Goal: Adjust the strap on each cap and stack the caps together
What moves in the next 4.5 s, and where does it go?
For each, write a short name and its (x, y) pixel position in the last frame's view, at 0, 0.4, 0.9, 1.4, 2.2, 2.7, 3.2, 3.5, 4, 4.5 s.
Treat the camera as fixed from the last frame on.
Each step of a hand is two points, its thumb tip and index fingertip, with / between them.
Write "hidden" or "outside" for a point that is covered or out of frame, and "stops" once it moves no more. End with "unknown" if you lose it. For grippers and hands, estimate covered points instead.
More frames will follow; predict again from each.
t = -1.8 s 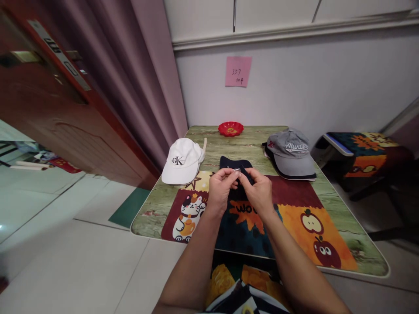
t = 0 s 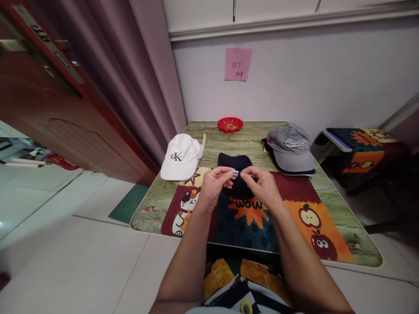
left hand: (236, 172)/(235, 172) (234, 173)/(232, 172) (234, 172)/(232, 171) (234, 171)/(232, 168) (234, 173)/(234, 171) (233, 174)/(229, 175) (222, 169)/(218, 169) (235, 175)/(234, 169) (233, 181)/(232, 176) (226, 177)/(228, 173)
right hand: (241, 174)/(241, 179) (240, 174)/(240, 180) (240, 173)/(238, 176) (241, 172)/(241, 177) (237, 174)/(238, 176) (230, 180)/(230, 173) (235, 179)/(234, 168) (243, 181)/(240, 166) (255, 174)/(248, 175) (256, 174)/(249, 171)

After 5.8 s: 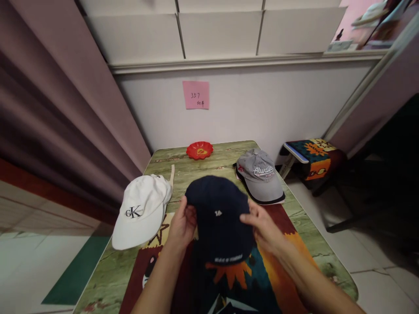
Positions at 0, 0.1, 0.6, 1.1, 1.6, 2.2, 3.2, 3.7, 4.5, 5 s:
navy blue cap: (219, 216) (235, 193) (261, 173) (260, 172) (254, 170) (243, 181) stops
white CK logo cap: (141, 209) (141, 209) (141, 209) (141, 209) (141, 209) (146, 208) (208, 219) (212, 207) (206, 206) (205, 209)
left hand: (189, 195)/(198, 197) (193, 192)/(205, 194) (209, 224)/(210, 225) (209, 226)/(209, 226) (209, 229)/(211, 229) (134, 192)/(131, 191) unknown
right hand: (240, 218)/(236, 200) (252, 188)/(248, 173) (276, 171)/(279, 168) (276, 171)/(277, 170) (253, 186)/(277, 173) (253, 188)/(279, 173) (215, 174)/(208, 167) (225, 173)/(223, 175) (207, 194)/(208, 195) (200, 195)/(204, 199)

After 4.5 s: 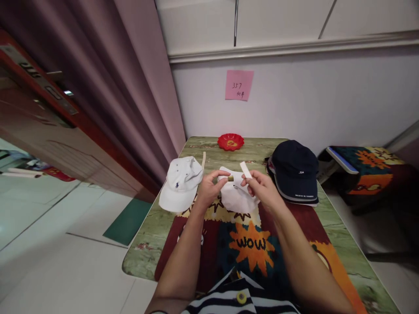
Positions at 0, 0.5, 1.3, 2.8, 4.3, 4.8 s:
left hand: (227, 180)/(229, 176) (233, 182)/(229, 185) (226, 181)/(223, 183) (228, 183)/(225, 184) (228, 188)/(228, 186) (215, 182)/(223, 176)
right hand: (244, 179)/(243, 181) (236, 179)/(238, 184) (236, 183)/(234, 188) (238, 188)/(239, 191) (246, 189)/(243, 187) (258, 200)/(249, 192)

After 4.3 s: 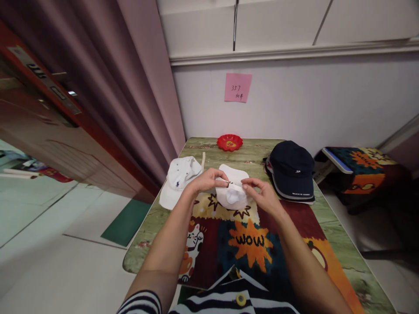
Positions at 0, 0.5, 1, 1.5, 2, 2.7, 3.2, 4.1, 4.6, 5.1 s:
white CK logo cap: (233, 188) (235, 188) (242, 186) (241, 198) (238, 182) (306, 164) (302, 169) stops
white cap with small dark emblem: (179, 180) (179, 180) (179, 180) (179, 180) (179, 180) (179, 180) (181, 180) (200, 172) (251, 216) (244, 177)
left hand: (228, 186)/(228, 184) (215, 180)/(222, 174) (217, 168)/(220, 164) (213, 174)/(228, 170) (207, 176)/(220, 172) (217, 194)/(221, 191) (194, 175)/(190, 172) (189, 160)/(189, 162) (212, 175)/(216, 177) (228, 161)/(224, 156)
right hand: (245, 186)/(242, 185) (257, 198)/(248, 190) (264, 175)/(262, 173) (262, 179)/(260, 178) (262, 197)/(259, 188) (310, 188)/(314, 187) unknown

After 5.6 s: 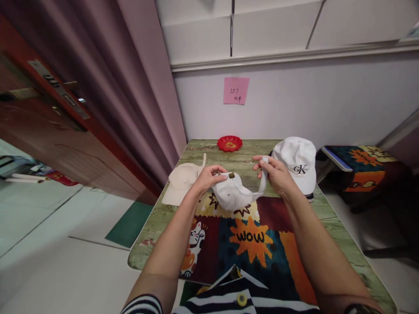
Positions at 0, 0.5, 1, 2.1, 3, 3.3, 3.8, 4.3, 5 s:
left hand: (229, 178)/(226, 174) (235, 177)/(234, 169) (236, 175)/(236, 170) (237, 179)/(239, 173) (236, 183)/(238, 178) (236, 186)/(236, 180) (232, 189)/(236, 184) (233, 194)/(237, 189) (232, 195)/(233, 187)
right hand: (257, 162)/(253, 160) (235, 172)/(242, 177) unknown

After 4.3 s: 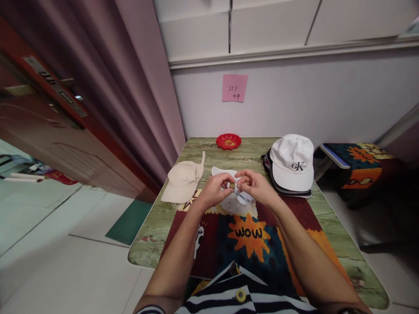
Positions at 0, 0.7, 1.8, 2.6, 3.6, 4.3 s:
white cap with small dark emblem: (234, 193) (233, 193) (229, 194) (234, 189) (296, 155) (294, 160)
left hand: (231, 191)/(235, 186) (231, 192)/(232, 184) (214, 187)/(221, 187) (208, 166)/(208, 159) (222, 200)/(222, 202) (223, 202)/(223, 203)
right hand: (237, 187)/(236, 178) (240, 186)/(238, 189) (256, 204)/(245, 185) (267, 176)/(259, 174) (308, 174)/(312, 173) (308, 180)/(315, 176)

